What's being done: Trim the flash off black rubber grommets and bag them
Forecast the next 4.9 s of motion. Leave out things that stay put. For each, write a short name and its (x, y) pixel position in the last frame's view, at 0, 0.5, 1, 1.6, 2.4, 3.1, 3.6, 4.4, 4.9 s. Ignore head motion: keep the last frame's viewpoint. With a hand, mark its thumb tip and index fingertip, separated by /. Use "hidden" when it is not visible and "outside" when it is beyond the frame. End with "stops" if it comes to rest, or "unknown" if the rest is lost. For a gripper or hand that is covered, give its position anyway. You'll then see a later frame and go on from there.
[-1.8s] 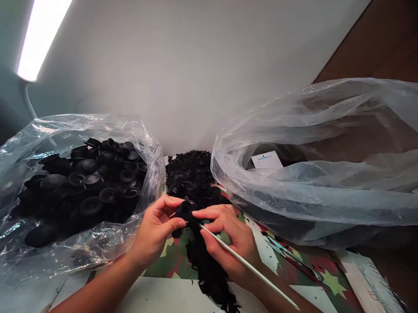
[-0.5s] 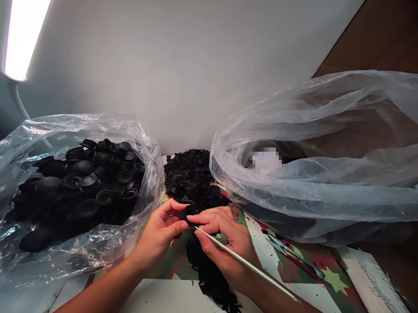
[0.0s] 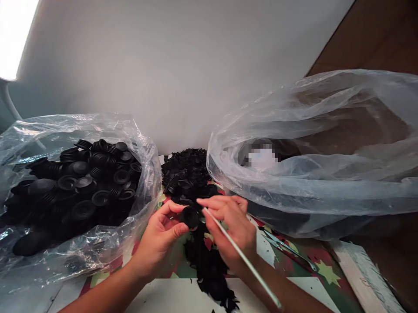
white stick trimming tool: (242, 256) (244, 256) (241, 258) (242, 256) (246, 251) (247, 258) (251, 257) (259, 245) (264, 249)
black rubber grommet: (191, 217) (187, 215) (188, 217) (185, 216) (186, 215) (187, 217) (187, 217) (186, 217) (181, 216)
left hand: (191, 224)/(184, 214) (189, 224)/(182, 213) (192, 226)/(181, 217) (189, 225)/(180, 216) (184, 224)/(179, 213) (185, 224)/(181, 214) (184, 223)/(180, 214) (183, 227)/(182, 218) (181, 220)/(184, 209)
right hand: (208, 214)/(205, 226) (197, 228)/(198, 239) (202, 217)/(198, 228) (195, 228)/(196, 241) (197, 228)/(201, 240) (203, 221)/(203, 234) (200, 231)/(203, 243) (212, 216)/(215, 228) (218, 213)/(218, 222)

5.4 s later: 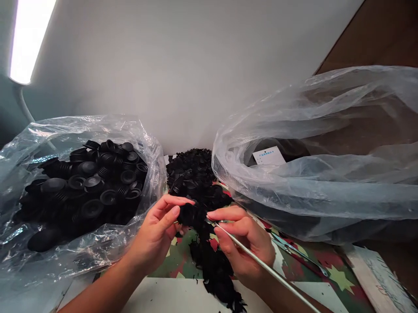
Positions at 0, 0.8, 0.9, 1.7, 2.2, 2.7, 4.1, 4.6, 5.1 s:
white stick trimming tool: (263, 265) (230, 264) (215, 264) (218, 266) (220, 254) (220, 238) (228, 215) (224, 219) (224, 218)
black rubber grommet: (189, 215) (192, 222) (192, 224) (192, 227) (194, 232) (190, 231) hidden (153, 234) (39, 183)
left hand: (181, 209)/(183, 203) (201, 236)/(196, 213) (201, 237)/(196, 211) (199, 230)/(195, 230) (207, 237)/(199, 242) (204, 234)/(192, 237) (207, 288)/(204, 258) (146, 214)/(168, 215) (39, 180)/(58, 172)
right hand: (217, 229)/(219, 234) (211, 219)/(200, 216) (205, 222)/(196, 220) (195, 226)/(195, 226) (205, 220)/(208, 232) (199, 222)/(199, 229) (212, 209)/(217, 218) (215, 215)/(218, 223) (215, 216)/(217, 223)

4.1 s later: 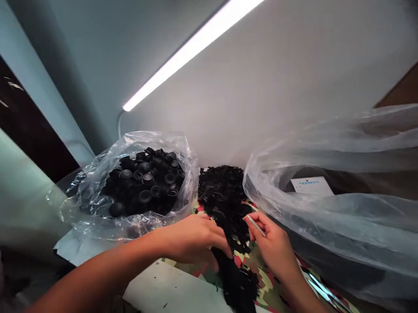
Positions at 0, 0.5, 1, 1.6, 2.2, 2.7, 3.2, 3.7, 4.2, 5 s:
white stick trimming tool: (256, 226) (252, 228) (252, 228) (267, 218) (289, 239) (264, 263) (257, 271) (280, 244) (300, 234) (269, 261)
black rubber grommet: hidden (193, 216) (124, 167) hidden hidden hidden hidden hidden hidden hidden
black rubber grommet: hidden hidden hidden hidden (216, 224) (215, 219) (213, 223) (222, 224) (209, 219) (206, 219)
clump of black rubber scraps: (238, 283) (238, 283) (238, 283) (243, 289) (240, 251) stops
left hand: (233, 263)/(231, 245) (192, 199)/(203, 208) (125, 165)/(133, 162) (226, 268)/(240, 255) (230, 246)/(219, 224) (222, 218)/(218, 213) (223, 228)/(216, 220) (225, 219)/(225, 212) (214, 209)/(210, 217) (223, 227)/(212, 218)
right hand: (241, 216)/(245, 227) (243, 222)/(245, 231) (243, 223)/(244, 231) (256, 209)/(249, 223) (258, 210)/(242, 215) (231, 227)/(233, 233) (229, 228)/(226, 234) (259, 211)/(252, 213) (255, 204)/(259, 217) (233, 226)/(233, 233)

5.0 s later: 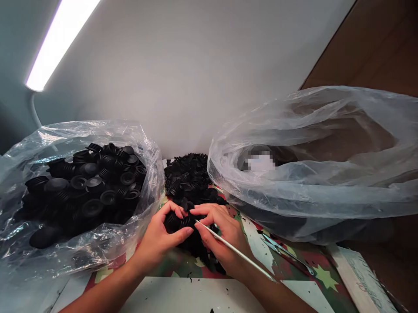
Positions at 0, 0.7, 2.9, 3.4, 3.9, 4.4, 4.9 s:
white stick trimming tool: (235, 250) (232, 239) (216, 229) (211, 227) (214, 225) (190, 242) (194, 238)
right hand: (200, 223)/(201, 232) (210, 210)/(205, 216) (202, 212)/(224, 225) (201, 210)/(223, 225) (202, 212)/(214, 228) (201, 224)/(199, 233) (205, 221)/(204, 231)

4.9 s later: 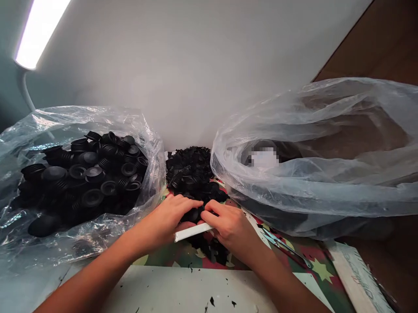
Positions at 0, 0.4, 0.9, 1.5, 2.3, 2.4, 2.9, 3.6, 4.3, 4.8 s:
white stick trimming tool: (195, 230) (200, 224) (197, 233) (206, 249) (207, 220) (214, 209) (197, 219) (215, 199) (252, 248) (242, 251)
black rubber grommet: (195, 213) (193, 213) (191, 215) (181, 204) (193, 210) (192, 210) (198, 213) (191, 210) stops
left hand: (190, 222)/(201, 212) (192, 213)/(198, 210) (198, 217)/(198, 219) (185, 193)/(179, 196) (196, 213)/(199, 206) (197, 214)/(196, 207) (194, 212)/(200, 218) (199, 216)/(194, 208) (196, 210)/(187, 205) (197, 211)/(189, 207)
right hand: (206, 214)/(205, 223) (209, 211)/(202, 219) (203, 213)/(203, 225) (208, 219)/(214, 241) (205, 211)/(198, 211) (202, 211)/(198, 210) (215, 214)/(207, 221) (213, 205)/(215, 210) (212, 216)/(214, 217) (207, 219)/(206, 228)

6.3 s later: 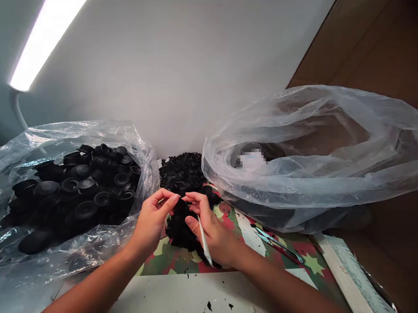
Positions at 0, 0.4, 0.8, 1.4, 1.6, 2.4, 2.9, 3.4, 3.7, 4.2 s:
white stick trimming tool: (204, 242) (178, 251) (186, 252) (189, 257) (199, 265) (219, 219) (228, 210) (206, 234) (220, 208) (215, 206)
black rubber grommet: (181, 208) (180, 205) (181, 210) (182, 218) (181, 219) (183, 210) (189, 213) (187, 216) (187, 217) (186, 213)
left hand: (180, 195)/(176, 204) (181, 194)/(182, 197) (189, 222)/(191, 205) (179, 225)/(184, 226) (181, 225)/(188, 226) (189, 217)/(185, 204) (193, 221)/(187, 208) (185, 204)/(182, 215) (186, 203)/(180, 217) (191, 211)/(189, 205)
right hand: (187, 217)/(185, 197) (187, 212)/(184, 208) (185, 214)/(191, 217) (189, 218)/(189, 222) (194, 220)/(193, 228) (197, 208)/(195, 218) (196, 213)/(197, 222) (188, 220)/(190, 226) (193, 212)/(195, 232) (192, 212)/(200, 230)

